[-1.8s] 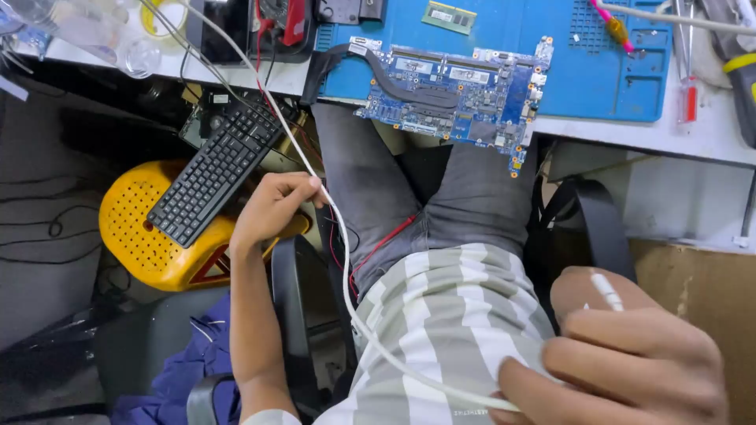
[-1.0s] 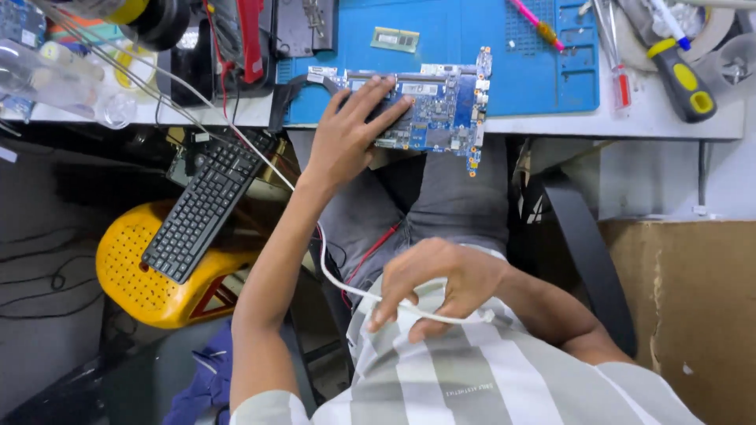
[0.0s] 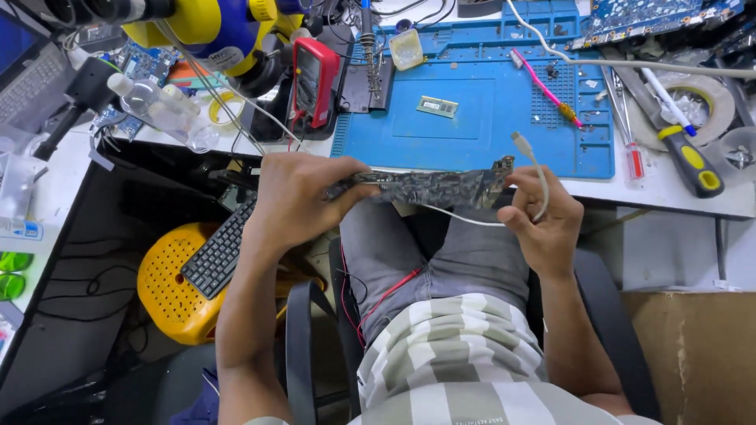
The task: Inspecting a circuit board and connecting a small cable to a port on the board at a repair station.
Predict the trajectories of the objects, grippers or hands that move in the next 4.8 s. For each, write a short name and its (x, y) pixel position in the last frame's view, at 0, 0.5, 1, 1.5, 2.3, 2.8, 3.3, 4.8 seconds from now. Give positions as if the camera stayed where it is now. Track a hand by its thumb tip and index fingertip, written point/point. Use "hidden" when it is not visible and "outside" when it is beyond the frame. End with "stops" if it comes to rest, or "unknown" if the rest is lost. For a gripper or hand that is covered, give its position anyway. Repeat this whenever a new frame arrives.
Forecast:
blue laptop motherboard: (408, 188) (385, 222) (365, 193) (328, 191) (325, 199) (345, 198) (344, 200) (358, 196)
white USB cable: (467, 220) (517, 209) (493, 176) (451, 198) (446, 194) (457, 200) (458, 206) (463, 231)
left hand: (371, 187)/(366, 177) (375, 208)/(353, 172) (381, 247)/(381, 211) (332, 205)/(325, 187) (330, 204)/(320, 187) (343, 217)/(333, 208) (347, 211)/(338, 191) (344, 202)/(335, 185)
right hand: (502, 202)/(505, 173) (468, 215)/(469, 216) (457, 181)/(449, 187) (458, 134)/(457, 125) (444, 171)/(440, 164) (451, 177)/(449, 167) (452, 193)/(454, 180) (459, 211)/(454, 210)

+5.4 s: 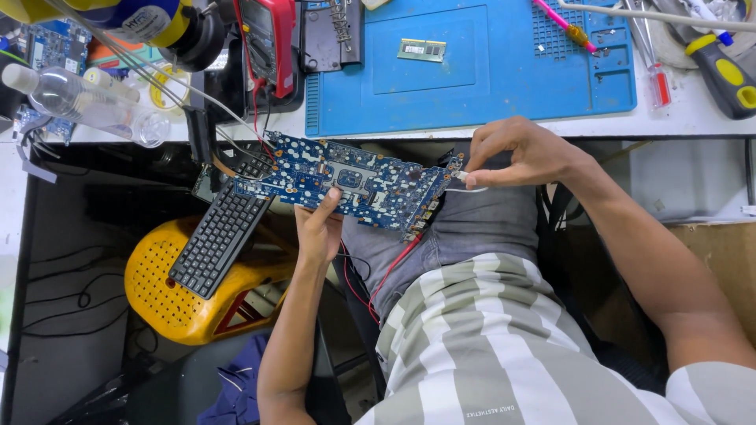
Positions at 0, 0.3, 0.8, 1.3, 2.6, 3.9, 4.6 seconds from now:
left hand: (340, 184)/(328, 174) (340, 182)/(328, 174) (353, 191)/(338, 169) (352, 190)/(333, 161) (355, 193)/(339, 179) (356, 188)/(336, 162) (359, 189)/(337, 162)

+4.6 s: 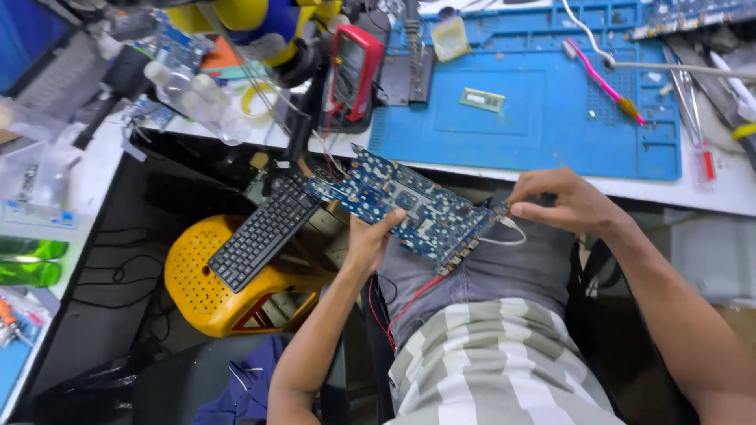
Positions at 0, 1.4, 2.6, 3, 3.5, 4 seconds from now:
blue laptop motherboard: (408, 207) (388, 206) (391, 211) (389, 208) stops
white USB cable: (510, 242) (495, 228) (501, 233) stops
right hand: (511, 207)/(502, 210) (500, 225)/(497, 222) (500, 225)/(497, 226) (500, 226)/(495, 225) (500, 223)/(493, 222) (507, 226)/(499, 223)

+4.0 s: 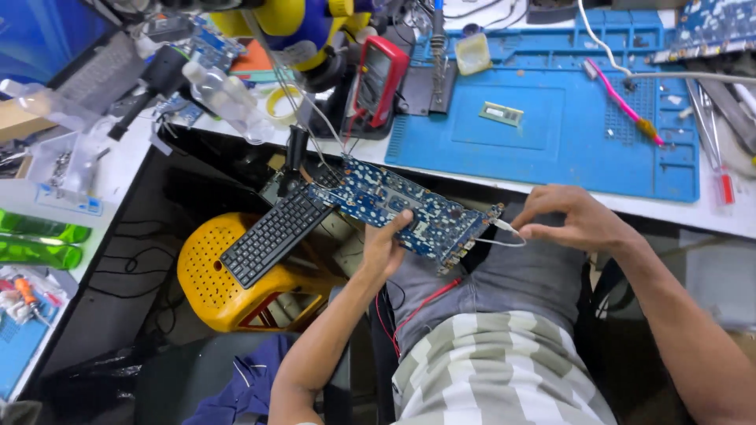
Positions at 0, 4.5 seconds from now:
blue laptop motherboard: (402, 209) (359, 206)
white USB cable: (510, 244) (486, 212)
left hand: (410, 213)/(398, 193) (366, 209)/(351, 183)
right hand: (521, 235)/(513, 231) (315, 53)/(317, 8)

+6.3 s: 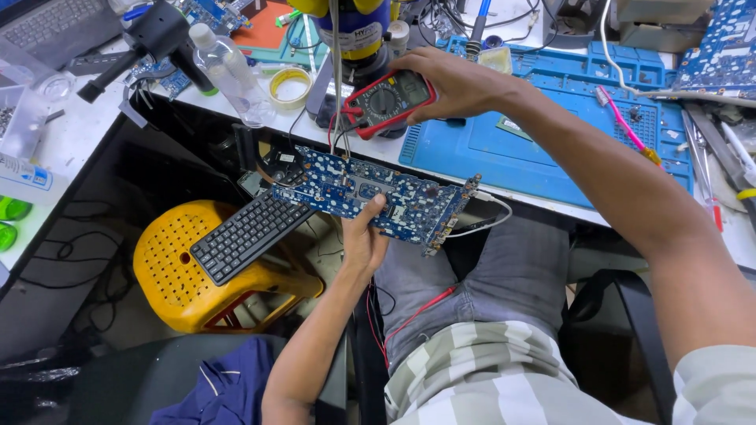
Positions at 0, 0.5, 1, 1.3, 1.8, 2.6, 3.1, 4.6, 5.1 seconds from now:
right hand: (409, 124)/(388, 67) (415, 115)/(393, 67) (421, 100)/(393, 56) (424, 97)/(391, 60) (422, 95)/(390, 58) (421, 53)/(400, 32) outside unknown

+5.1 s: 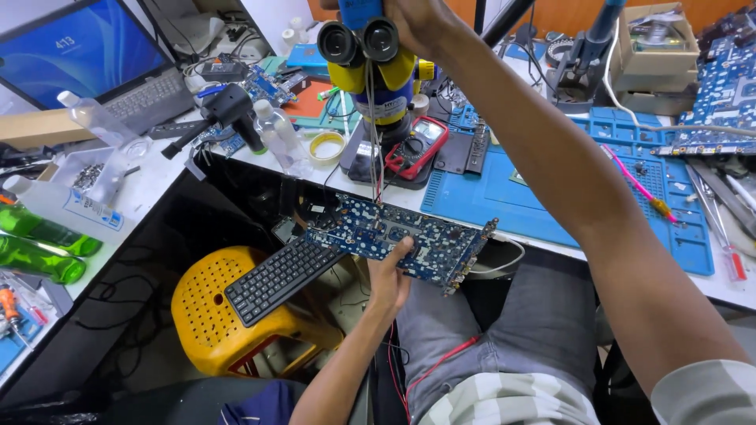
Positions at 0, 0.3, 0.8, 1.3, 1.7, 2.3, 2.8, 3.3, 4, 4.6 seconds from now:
white USB cable: (516, 261) (516, 261) (516, 261) (516, 261) (516, 261) (516, 261) (516, 261) (516, 261) (500, 262) (502, 260)

